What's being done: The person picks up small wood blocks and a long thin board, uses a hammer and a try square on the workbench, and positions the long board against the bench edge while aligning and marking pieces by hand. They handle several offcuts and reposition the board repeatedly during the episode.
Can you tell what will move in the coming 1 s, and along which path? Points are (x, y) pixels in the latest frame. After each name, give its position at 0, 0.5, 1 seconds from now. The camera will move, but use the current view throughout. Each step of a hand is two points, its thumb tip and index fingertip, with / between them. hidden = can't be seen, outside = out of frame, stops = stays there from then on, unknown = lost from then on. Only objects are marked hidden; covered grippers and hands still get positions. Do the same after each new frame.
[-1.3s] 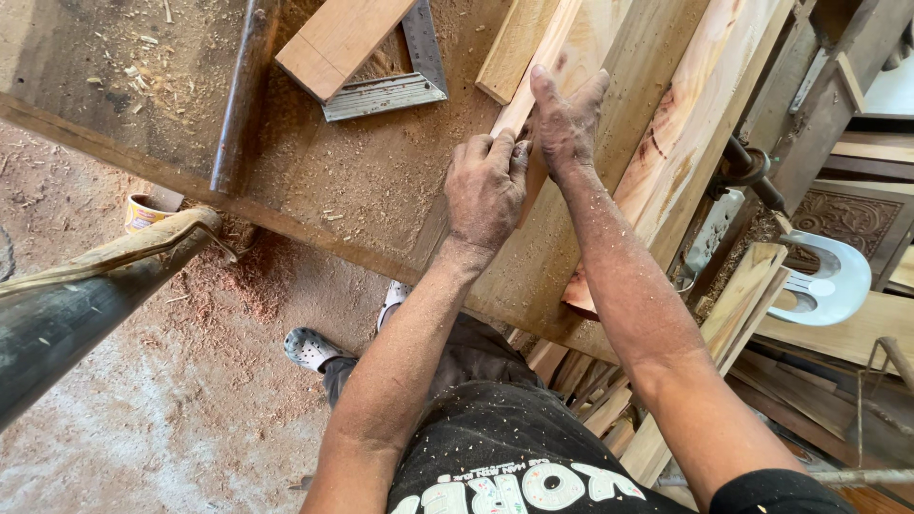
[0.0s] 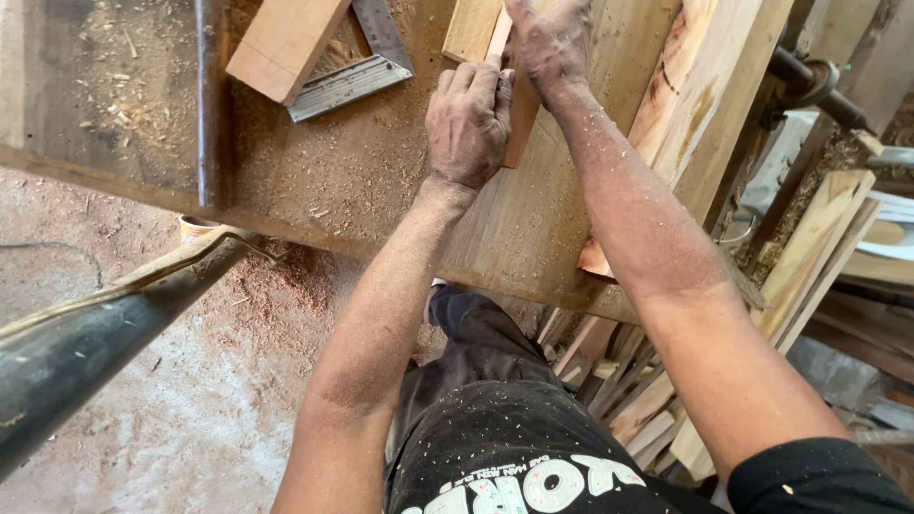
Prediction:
long thin pale wooden board: (518, 79) (521, 77) (537, 57)
left hand: (518, 51)/(506, 32) (522, 37)/(510, 1) (523, 8)/outside

